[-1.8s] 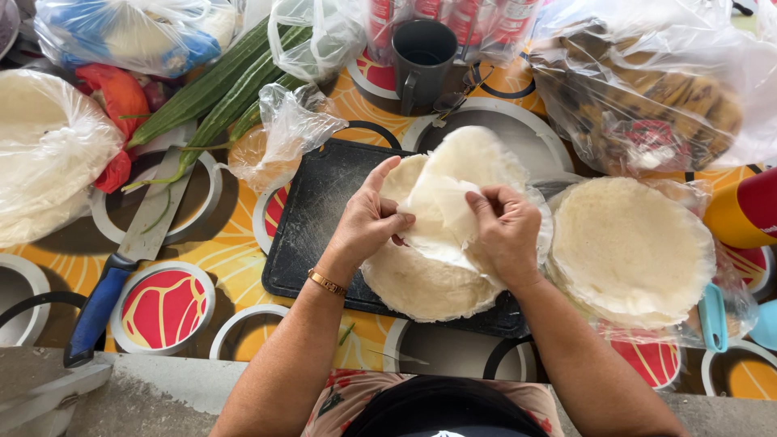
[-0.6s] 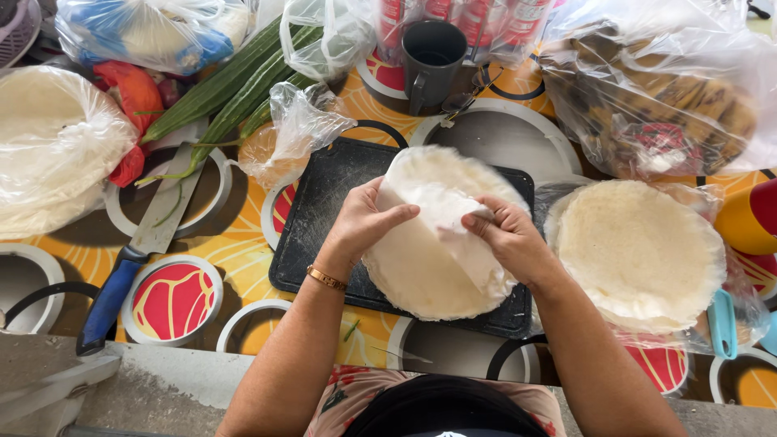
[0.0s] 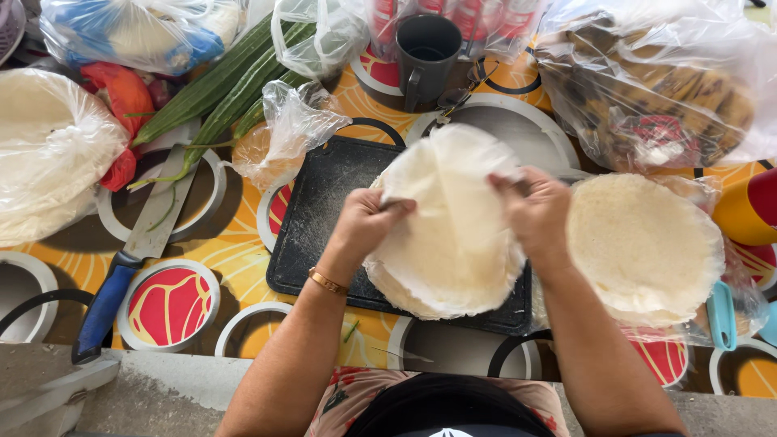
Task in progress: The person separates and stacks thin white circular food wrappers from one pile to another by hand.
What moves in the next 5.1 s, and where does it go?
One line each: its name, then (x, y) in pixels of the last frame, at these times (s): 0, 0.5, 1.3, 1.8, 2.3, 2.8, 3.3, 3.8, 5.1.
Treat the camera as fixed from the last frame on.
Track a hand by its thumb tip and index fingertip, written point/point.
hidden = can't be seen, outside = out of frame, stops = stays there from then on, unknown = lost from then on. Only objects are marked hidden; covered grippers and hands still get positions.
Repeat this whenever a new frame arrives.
thin white round wrapper: (467, 194) (553, 167) (740, 179) (634, 239) (644, 246) (624, 246) stops
left hand: (415, 206)/(420, 207) (379, 191)/(384, 191) (382, 189)/(385, 188) (381, 190)/(384, 188) (382, 189)/(386, 187) (368, 184)/(373, 184) (338, 163)/(357, 167) (344, 176)/(358, 182) (340, 233)/(333, 200)
right hand: (493, 177)/(490, 179) (608, 151)/(613, 145) outside (695, 255)/(708, 244) (691, 287)/(747, 264) (603, 268)/(643, 230) (431, 287)/(431, 253) (429, 279)/(432, 253) (456, 267)/(457, 260)

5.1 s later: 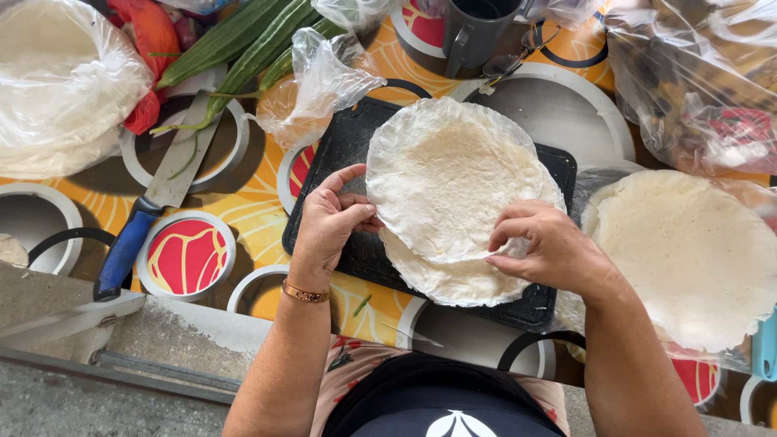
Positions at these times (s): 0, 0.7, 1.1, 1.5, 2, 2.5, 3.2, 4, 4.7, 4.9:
thin white round wrapper: (455, 182) (451, 178) (446, 178) (445, 172) (451, 187) (451, 194) (454, 197) (448, 205) (463, 227) (465, 228)
left hand: (371, 207)/(367, 170) (368, 201)/(364, 167) (370, 192)/(357, 163) (380, 152)/(381, 146) (465, 274)/(472, 258) (432, 277)/(406, 236) (374, 260)/(358, 232) (360, 226)/(360, 235) (389, 236)/(393, 227) (399, 251)/(393, 227)
right hand: (494, 257)/(496, 250) (543, 191)/(548, 184) (515, 195)/(531, 179) (534, 169)/(546, 157) (571, 155)/(526, 166) (531, 196)/(533, 163) (533, 204)/(533, 169) (499, 221)/(515, 160) (527, 225)/(516, 172) (529, 223)/(518, 172)

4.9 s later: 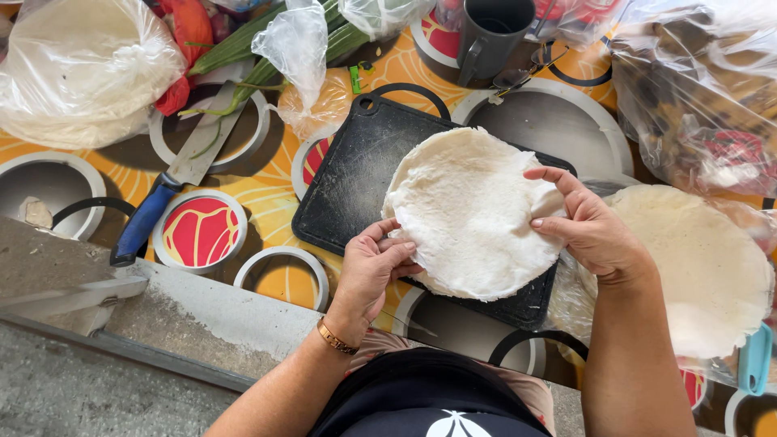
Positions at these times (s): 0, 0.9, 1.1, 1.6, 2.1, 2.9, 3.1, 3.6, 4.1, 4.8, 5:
thin white round wrapper: (476, 225) (460, 221) (462, 220) (456, 226) (465, 234) (475, 233) (462, 235) (462, 244) (471, 247) (477, 254) (469, 252)
left hand: (410, 243)/(406, 221) (438, 262)/(426, 237) (433, 261)/(419, 240) (421, 255)/(405, 211) (441, 276)/(424, 220) (430, 251)/(420, 191) (421, 251)/(408, 204) (431, 241)/(420, 187) (427, 259)/(416, 205) (440, 258)/(433, 221) (431, 255)/(432, 228)
right hand: (537, 222)/(529, 175) (442, 247)/(443, 244) (451, 239)/(453, 241) (454, 241)/(455, 242) (440, 259)/(446, 260) (443, 253)/(447, 220) (472, 226)/(472, 216) (463, 231)/(456, 217) (484, 206)/(482, 205) (481, 216)/(487, 214) (472, 220)/(480, 214)

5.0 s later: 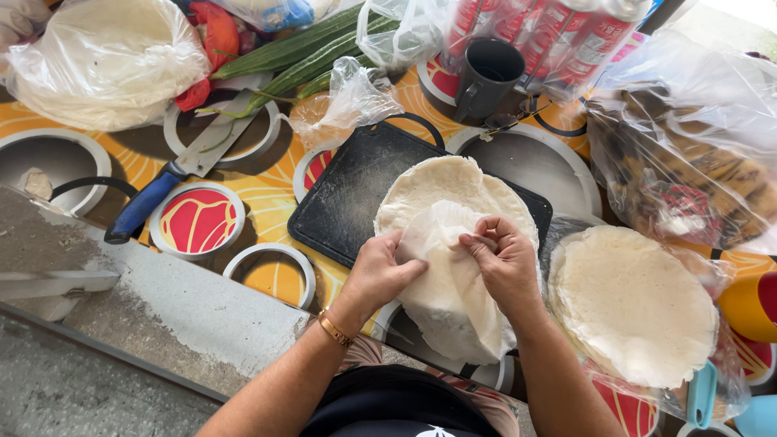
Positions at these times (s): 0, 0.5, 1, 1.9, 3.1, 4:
thin white round wrapper: (459, 265) (473, 268) (465, 280) (484, 260) (522, 225) (670, 285)
thin white round wrapper: (435, 285) (439, 280) (432, 292) (434, 271) (437, 240) (428, 226)
left hand: (424, 262)/(427, 239) (431, 272)/(432, 258) (440, 262)/(436, 256) (431, 232)/(430, 233) (400, 194)/(386, 216) (391, 187)/(370, 209)
right hand: (464, 236)/(471, 232) (479, 226)/(484, 223) (451, 251)/(456, 234) (492, 228)/(493, 222) (562, 201)/(557, 206) (758, 265)/(760, 261)

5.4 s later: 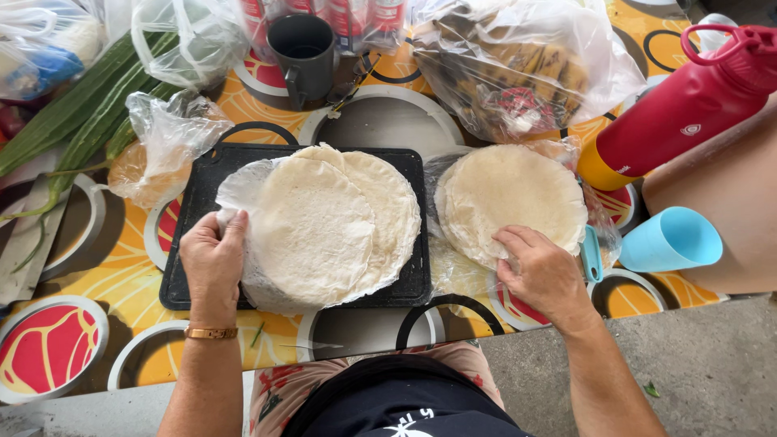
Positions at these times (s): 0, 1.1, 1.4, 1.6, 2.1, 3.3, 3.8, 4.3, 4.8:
thin white round wrapper: (301, 228) (511, 199) (520, 197) (511, 201) (524, 213) stops
stack of white round wrappers: (376, 216) (376, 216) (376, 216) (376, 216) (376, 216) (317, 213) (311, 177) stops
left hand: (242, 211)/(244, 228) (529, 249)/(528, 244) (507, 240)/(509, 237) (498, 252)/(500, 249) (290, 164)/(274, 148) (265, 182)/(267, 170) (247, 176)/(251, 161) (248, 182)/(254, 162) (248, 187)/(257, 155)
right hand: (500, 261)/(498, 237) (596, 218)/(593, 200) (579, 217)/(575, 199) (564, 236)/(575, 213) (450, 192)/(455, 184) (388, 187)/(391, 168) (395, 171)/(395, 146) (366, 192)/(375, 160) (370, 193)/(377, 163)

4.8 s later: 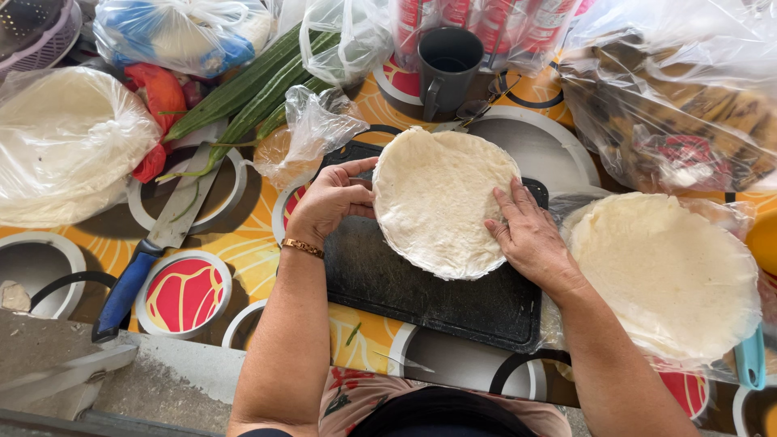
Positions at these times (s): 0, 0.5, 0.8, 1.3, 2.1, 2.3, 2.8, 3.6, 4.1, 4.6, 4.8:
stack of white round wrappers: (446, 203) (444, 204) (446, 204) (446, 200) (448, 205) (448, 208) (462, 213) (399, 234) (395, 235) (415, 229) (420, 226)
thin layer of white round wrappers: hidden hidden hidden hidden hidden (451, 205) (470, 201) (453, 215) (484, 226) (563, 204) (586, 191)
left hand: (371, 193)/(384, 162) (375, 191)/(384, 161) (375, 192)/(387, 160) (381, 190)/(387, 160) (390, 201)/(394, 158) (400, 200)/(402, 163) (417, 211)/(413, 174) (385, 222)/(391, 192) (371, 212)/(373, 200) (366, 208)/(369, 195) (367, 207)/(371, 192)
right hand: (486, 220)/(498, 189) (485, 221)/(497, 190) (485, 221)/(497, 189) (487, 221)/(497, 190) (489, 224)/(497, 189) (488, 225)/(494, 193) (418, 230)/(430, 211) (477, 203)/(469, 201) (528, 192)/(519, 191) (643, 158)/(637, 161) (679, 152)/(674, 154)

